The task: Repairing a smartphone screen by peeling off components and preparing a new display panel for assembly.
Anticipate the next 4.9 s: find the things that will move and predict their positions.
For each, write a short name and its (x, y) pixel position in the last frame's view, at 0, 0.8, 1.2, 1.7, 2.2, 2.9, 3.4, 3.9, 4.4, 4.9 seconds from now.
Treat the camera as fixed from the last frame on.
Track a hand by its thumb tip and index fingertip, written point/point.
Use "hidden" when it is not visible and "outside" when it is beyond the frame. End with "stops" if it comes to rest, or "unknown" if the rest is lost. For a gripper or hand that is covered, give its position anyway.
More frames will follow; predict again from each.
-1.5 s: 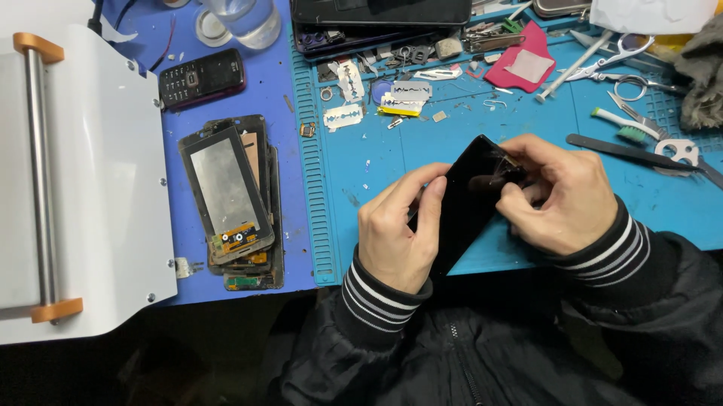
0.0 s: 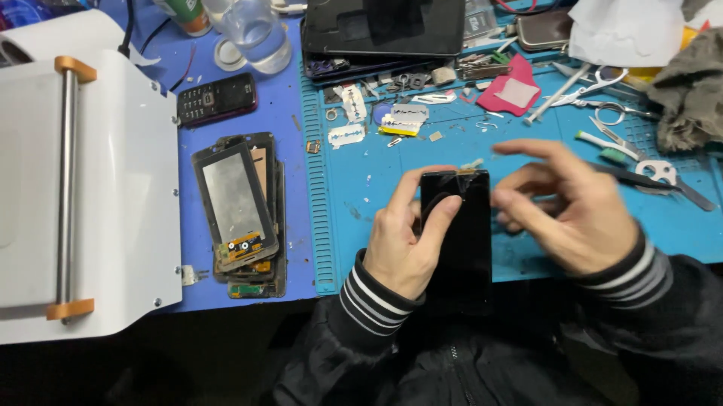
black cracked smartphone display panel: (458, 240) (449, 234) (445, 232) (443, 231) (446, 230) (443, 228) (455, 227) (459, 230) stops
razor blade with yellow taped edge: (400, 125) (400, 125) (399, 122) (398, 118) (396, 118) (533, 145) (471, 201) stops
left hand: (454, 200)/(453, 179) (449, 200)/(440, 187) (444, 193)/(434, 189) (439, 192)/(432, 189) (441, 193)/(434, 188) (440, 189)/(435, 184) (466, 217)/(435, 178) (467, 217)/(443, 187) (467, 215)/(446, 188) (471, 221)/(453, 186)
right hand: (498, 199)/(496, 151) (404, 135)/(396, 121) (397, 111)/(396, 106) (392, 136)/(380, 108) (410, 91)/(417, 92) (554, 130)/(556, 120) (496, 215)/(484, 196) (495, 208)/(473, 200) (500, 225)/(471, 200) (496, 224)/(472, 199)

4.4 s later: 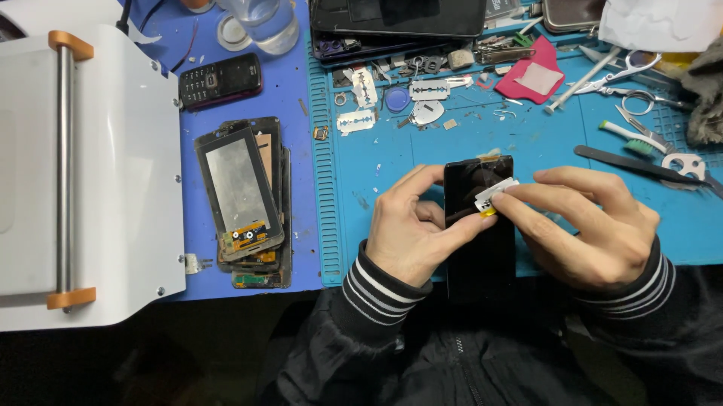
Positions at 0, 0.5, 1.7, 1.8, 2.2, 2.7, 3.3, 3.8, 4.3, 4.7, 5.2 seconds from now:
black cracked smartphone display panel: (481, 231) (484, 232) (487, 234) (488, 234) (488, 236) (490, 237) (488, 236) (492, 237) stops
left hand: (491, 213)/(469, 183) (494, 219)/(476, 181) (496, 221)/(477, 182) (497, 223)/(477, 182) (498, 226)/(481, 192) (496, 223)/(480, 187) (495, 218)/(480, 179) (499, 223)/(483, 190) (500, 222)/(471, 202) (500, 223)/(472, 198) (501, 215)/(480, 186)
right hand: (529, 226)/(497, 197) (525, 225)/(497, 196) (529, 207)/(507, 185) (531, 207)/(507, 187) (509, 205)/(493, 191) (520, 198)/(503, 187) (529, 202)/(509, 189) (515, 208)/(498, 189) (520, 196)/(502, 185) (519, 182)/(504, 181) (524, 205)/(499, 187)

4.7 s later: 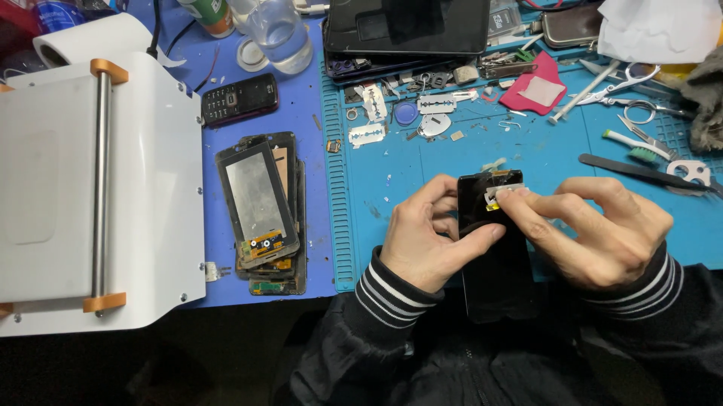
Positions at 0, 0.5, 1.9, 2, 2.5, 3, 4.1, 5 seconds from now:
left hand: (501, 229)/(474, 206) (502, 221)/(481, 193) (496, 227)/(486, 196) (497, 226)/(485, 195) (494, 223)/(493, 192) stops
right hand: (518, 189)/(504, 188) (523, 210)/(499, 194) (520, 190)/(497, 188) (522, 201)/(497, 190) (519, 213)/(490, 196) (510, 203)/(480, 200) (507, 196)/(478, 203) (531, 196)/(494, 196)

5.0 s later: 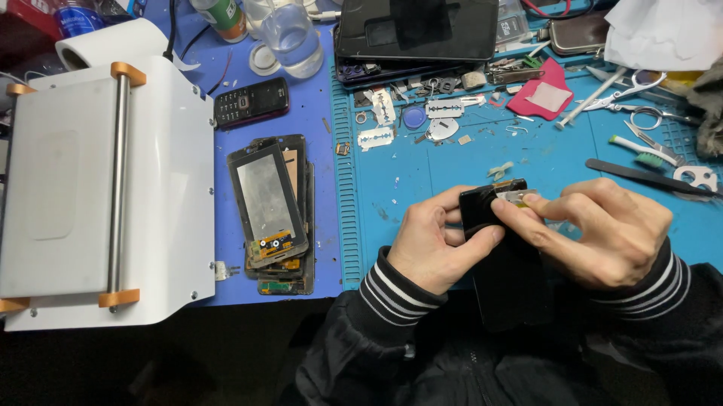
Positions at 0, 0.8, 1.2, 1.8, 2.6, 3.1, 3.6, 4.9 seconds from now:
razor blade with yellow taped edge: (515, 198) (507, 200) (517, 201) (502, 209) (516, 202) (511, 210) (505, 220) hidden
right hand: (536, 199)/(499, 199) (527, 188)/(492, 200) (533, 192)/(503, 200) (520, 209)/(490, 211) (532, 203)/(504, 205) (528, 219)/(506, 211) (528, 234)/(499, 222) (512, 210)/(504, 191)

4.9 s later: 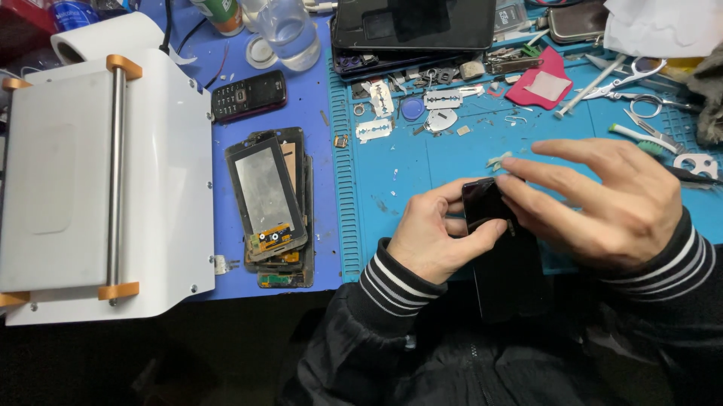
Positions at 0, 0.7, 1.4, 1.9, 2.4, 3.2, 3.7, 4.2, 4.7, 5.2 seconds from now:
black cracked smartphone display panel: (505, 249) (503, 245) (493, 224) (500, 252) (488, 234) (494, 241) (498, 244) (500, 249) (499, 250) (509, 245)
left hand: (503, 224)/(504, 187) (499, 222)/(501, 185) (484, 201)/(479, 161) (499, 228)/(509, 184) (483, 212)/(484, 169) (490, 215)/(492, 170) (483, 197)/(494, 180) (486, 200)/(497, 187) (481, 196)/(495, 183) (472, 195)/(490, 175)
right hand: (510, 198)/(502, 179) (513, 161)/(504, 156) (494, 215)/(513, 159) (501, 131)/(509, 122) (424, 125)/(410, 113) (490, 188)/(485, 165) (501, 182)/(492, 172) (502, 174)/(511, 174) (500, 184)/(499, 179) (475, 198)/(490, 172)

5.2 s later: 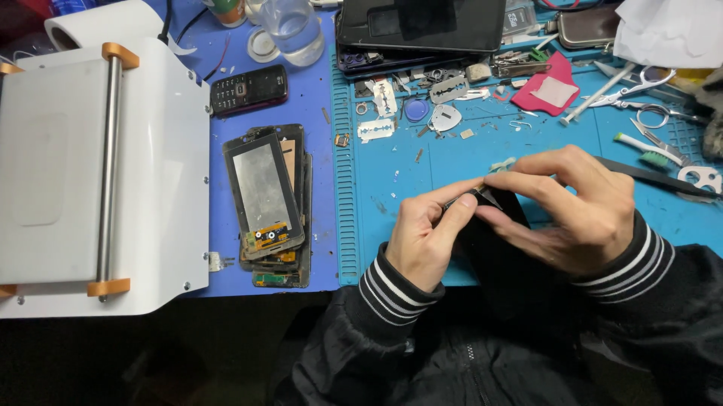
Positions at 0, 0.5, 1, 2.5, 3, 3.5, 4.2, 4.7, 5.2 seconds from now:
black cracked smartphone display panel: (508, 250) (506, 253) (506, 253) (503, 249) (511, 255) (508, 252) (488, 250) stops
left hand: (473, 198)/(491, 178) (475, 196)/(495, 184) (473, 194)/(495, 185) (474, 197)/(495, 188) (483, 202)/(504, 188) (481, 196)/(502, 185) (468, 189)/(475, 196) (470, 189)/(474, 202) (466, 189)/(477, 194)
right hand: (475, 201)/(491, 175) (495, 175)/(506, 178) (513, 164)/(518, 176) unknown

